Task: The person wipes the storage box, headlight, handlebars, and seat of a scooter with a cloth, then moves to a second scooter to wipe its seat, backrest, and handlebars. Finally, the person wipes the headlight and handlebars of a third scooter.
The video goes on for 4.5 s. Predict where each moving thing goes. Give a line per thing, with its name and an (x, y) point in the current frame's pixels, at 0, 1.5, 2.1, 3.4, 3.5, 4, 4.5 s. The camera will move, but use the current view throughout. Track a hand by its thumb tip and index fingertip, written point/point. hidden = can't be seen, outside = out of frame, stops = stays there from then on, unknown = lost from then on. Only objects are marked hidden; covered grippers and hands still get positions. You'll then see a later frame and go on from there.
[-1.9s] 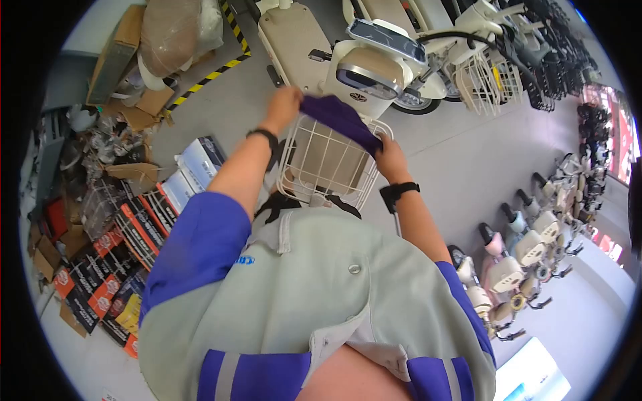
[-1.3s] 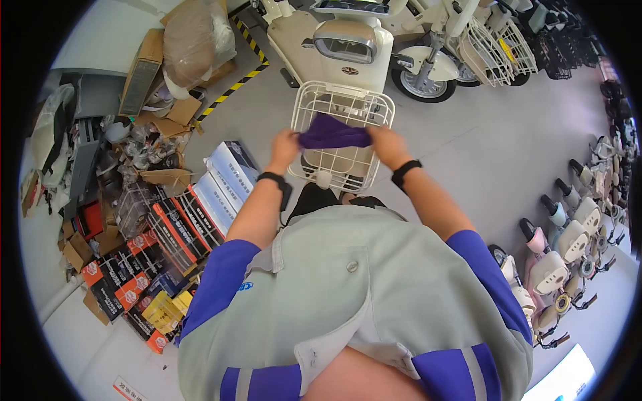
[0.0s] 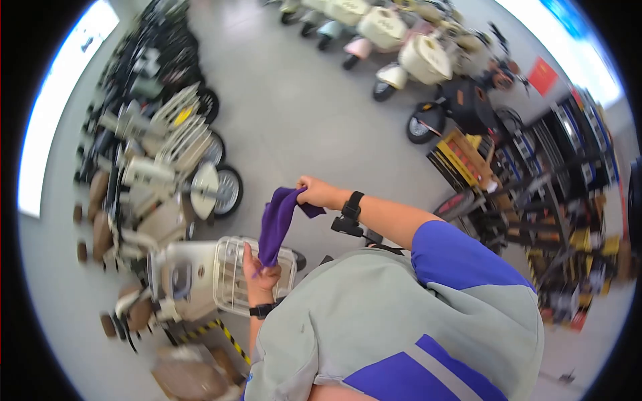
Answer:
purple cloth: (277, 221) (491, 77) (497, 92) (489, 99) (484, 89) (491, 106) (486, 104)
left hand: (248, 245)/(265, 247) (472, 53)/(471, 54) (489, 72)/(488, 73) (483, 93)/(484, 92) (479, 89)/(480, 89) (485, 95)/(488, 96) (482, 98)/(484, 98)
right hand: (298, 200)/(296, 193) (511, 106)/(511, 104) (509, 113)/(510, 116) (492, 106)/(493, 107) (487, 93)/(487, 91) (494, 117)/(494, 118) (487, 115)/(487, 113)

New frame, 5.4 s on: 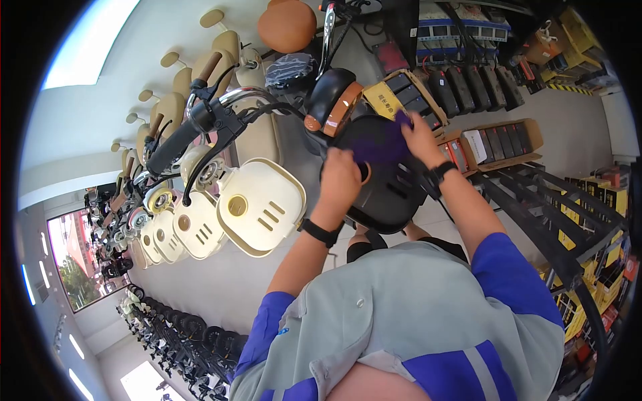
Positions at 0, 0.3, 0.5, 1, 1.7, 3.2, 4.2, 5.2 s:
purple cloth: (379, 146) (332, 127) (326, 170) (348, 139) (357, 129) (295, 94) (280, 111) (155, 202)
left hand: (351, 165)/(350, 155) (312, 166)/(307, 159) (309, 189)/(310, 187) (329, 165)/(329, 156) (337, 171)/(337, 164) (300, 129)/(295, 120) (254, 139)/(251, 128) (159, 202)/(156, 195)
right hand: (403, 124)/(405, 116) (346, 106)/(353, 92) (343, 155)/(335, 144) (355, 108)/(356, 96) (367, 112)/(370, 98) (291, 65)/(276, 58) (285, 77)/(276, 61) (124, 186)/(111, 183)

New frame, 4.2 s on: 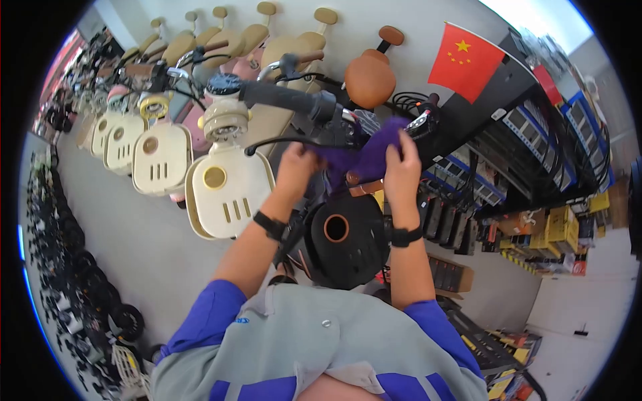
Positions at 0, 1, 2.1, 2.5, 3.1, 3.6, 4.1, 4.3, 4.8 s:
purple cloth: (361, 157) (234, 124) (380, 189) (332, 216) (189, 129) (197, 112) (218, 90) (235, 89) (242, 123)
left hand: (317, 153)/(320, 143) (214, 122)/(219, 113) (348, 207)/(352, 200) (288, 204)/(294, 201) (171, 141)/(177, 140) (176, 114)/(181, 111) (208, 81)/(210, 78) (227, 99)/(228, 92) (224, 135)/(230, 131)
right hand: (393, 146)/(396, 130) (240, 80)/(232, 59) (407, 189)/(406, 178) (360, 219)/(365, 212) (203, 107)/(206, 96) (216, 111)/(216, 103) (231, 97)/(236, 87) (234, 105)/(238, 95) (245, 126)/(249, 122)

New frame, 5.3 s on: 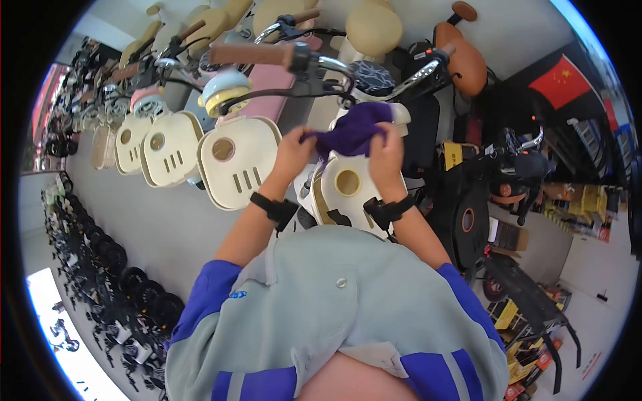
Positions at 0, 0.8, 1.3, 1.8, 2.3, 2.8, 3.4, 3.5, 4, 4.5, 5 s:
purple cloth: (353, 130) (349, 103) (344, 114) (202, 92) (227, 124) (274, 144) (425, 120) (447, 85) (449, 89) (405, 166) (350, 174)
left hand: (315, 140)/(315, 137) (324, 99)/(328, 98) (315, 122)/(318, 118) (235, 112)/(239, 104) (271, 138)/(271, 115) (275, 134)/(292, 125) (422, 110)/(423, 107) (440, 69)/(437, 66) (446, 79)/(441, 75) (400, 182)/(401, 178) (332, 190)/(327, 188)
right hand: (376, 134)/(378, 123) (361, 89)/(362, 84) (359, 95)/(362, 84) (184, 97)/(180, 87) (226, 144)/(211, 135) (281, 163)/(270, 150) (445, 117)/(445, 113) (471, 90)/(473, 84) (464, 101)/(462, 96) (403, 165)/(400, 161) (365, 179)/(359, 168)

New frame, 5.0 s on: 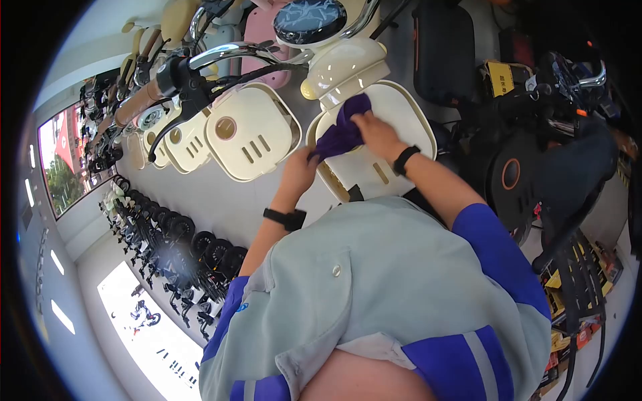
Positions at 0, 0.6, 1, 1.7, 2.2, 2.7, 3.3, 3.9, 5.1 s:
purple cloth: (341, 130) (334, 160) (384, 200) (327, 176) (234, 133) (193, 145) (207, 145) (244, 169) (182, 135)
left hand: (318, 157)/(315, 154) (316, 190)/(319, 185) (356, 216)/(359, 211) (291, 205)/(296, 198) (206, 156)/(206, 150) (177, 154)/(179, 152) (195, 153)/(197, 149) (217, 177)/(219, 174) (168, 139)/(171, 137)
right hand: (365, 130)/(356, 119) (346, 174)/(345, 155) (405, 205)/(409, 191) (370, 171)/(374, 163) (273, 134)/(277, 125) (202, 149)/(200, 145) (214, 150)/(212, 146) (268, 174)/(267, 167) (195, 123)/(201, 117)

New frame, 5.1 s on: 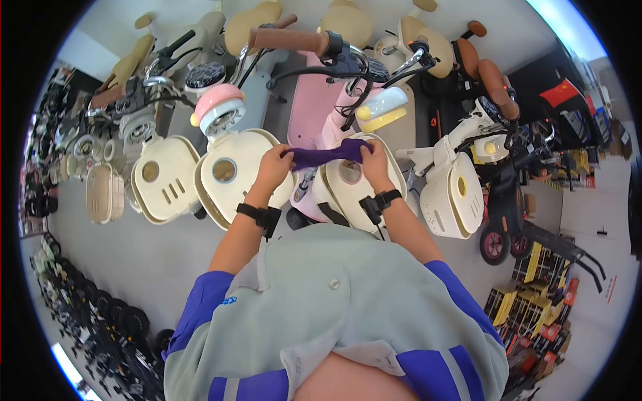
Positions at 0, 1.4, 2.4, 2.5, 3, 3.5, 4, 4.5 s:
purple cloth: (326, 155) (380, 87) (381, 123) (378, 111) (358, 94) (263, 67) (230, 84) (399, 106)
left hand: (295, 153)/(296, 153) (375, 132)/(381, 124) (338, 119)/(339, 117) (331, 104)/(335, 104) (324, 91)/(329, 91) (229, 55)/(237, 46) (244, 64)/(256, 59) (384, 132)/(383, 130)
right hand: (363, 146)/(368, 142) (381, 113)/(383, 102) (412, 108)/(410, 105) (416, 96)/(417, 92) (375, 55)/(373, 48) (286, 86)/(278, 69) (232, 98)/(213, 92) (423, 95)/(419, 88)

